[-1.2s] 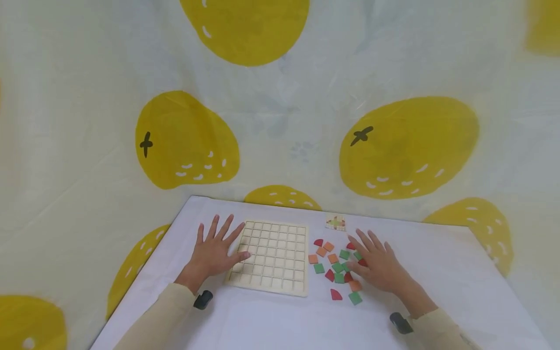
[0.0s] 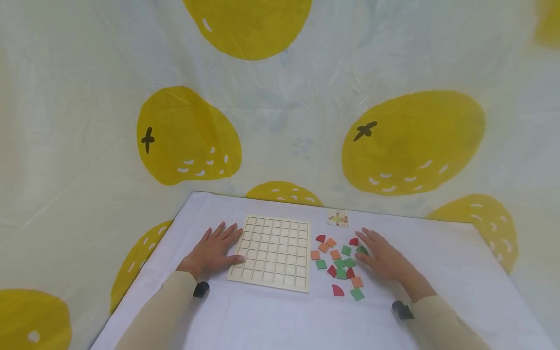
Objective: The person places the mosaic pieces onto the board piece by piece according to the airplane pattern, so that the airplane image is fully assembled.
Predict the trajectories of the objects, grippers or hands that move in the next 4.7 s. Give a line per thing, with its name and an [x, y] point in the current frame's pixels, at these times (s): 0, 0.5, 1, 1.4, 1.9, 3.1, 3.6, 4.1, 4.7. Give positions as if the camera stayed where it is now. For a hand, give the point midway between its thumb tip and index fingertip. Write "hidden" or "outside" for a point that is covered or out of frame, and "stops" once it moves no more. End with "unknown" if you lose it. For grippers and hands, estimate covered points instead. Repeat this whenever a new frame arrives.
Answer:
right hand: [361, 247] [361, 245] [363, 247] [365, 253] [365, 257] [362, 264] [359, 268] stops

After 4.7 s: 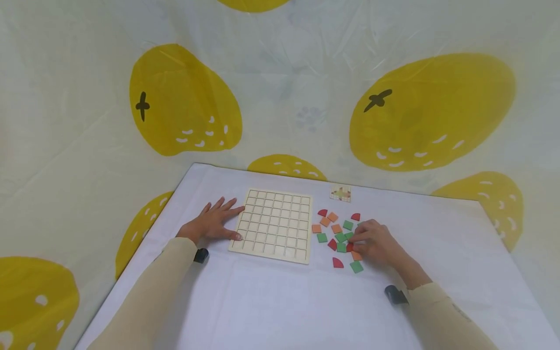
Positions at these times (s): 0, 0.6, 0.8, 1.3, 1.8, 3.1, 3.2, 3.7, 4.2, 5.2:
red quarter-circle mosaic piece: [333, 245] [333, 245] [333, 245] [333, 245] [332, 243] [329, 240] [328, 239] [323, 234] [317, 230] [310, 223]
right hand: [357, 247] [354, 248] [352, 248] [342, 247] [338, 245] [333, 243] [333, 242] [326, 236] [321, 233] [314, 225]

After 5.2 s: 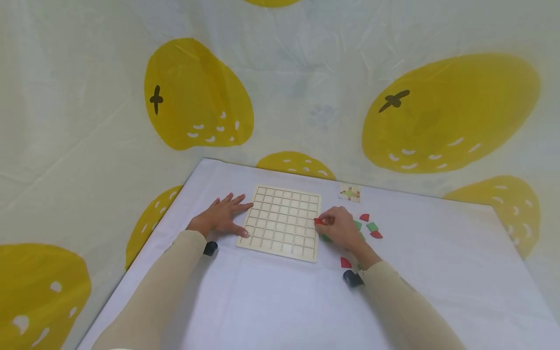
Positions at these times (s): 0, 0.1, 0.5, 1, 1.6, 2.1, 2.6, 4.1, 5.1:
right hand: [323, 224] [323, 223] [321, 221] [320, 218] [319, 217] [318, 215] [317, 217] [323, 217] [352, 222]

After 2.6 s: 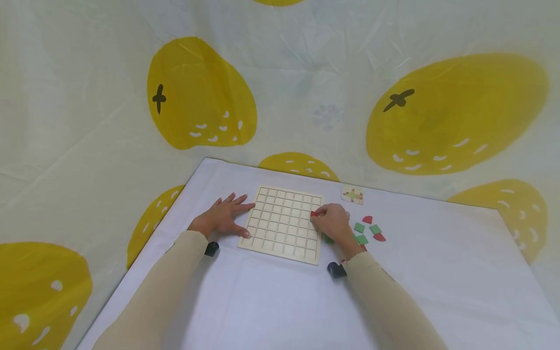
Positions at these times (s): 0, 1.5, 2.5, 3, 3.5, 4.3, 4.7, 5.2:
right hand: [320, 218] [326, 218] [355, 223] [365, 226] [371, 227] [380, 231] [381, 241] [380, 256]

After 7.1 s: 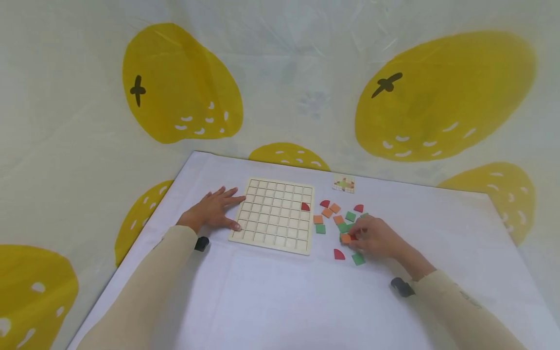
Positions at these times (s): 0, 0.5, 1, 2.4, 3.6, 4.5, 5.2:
orange square mosaic piece: [347, 238] [336, 234] [330, 229] [314, 220] [305, 216] stops
right hand: [353, 241] [343, 236] [337, 232] [320, 222] [316, 215] [360, 214] [382, 223]

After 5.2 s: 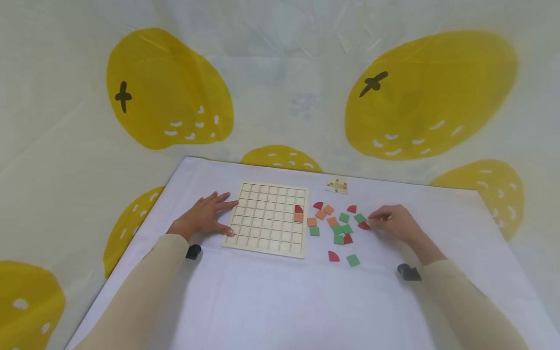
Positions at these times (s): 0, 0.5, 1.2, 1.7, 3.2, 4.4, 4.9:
red quarter-circle mosaic piece: [364, 226] [363, 227] [361, 226] [358, 226] [337, 226] [316, 228] [310, 229]
right hand: [375, 222] [371, 227] [365, 228] [362, 228] [339, 230] [319, 231] [313, 231]

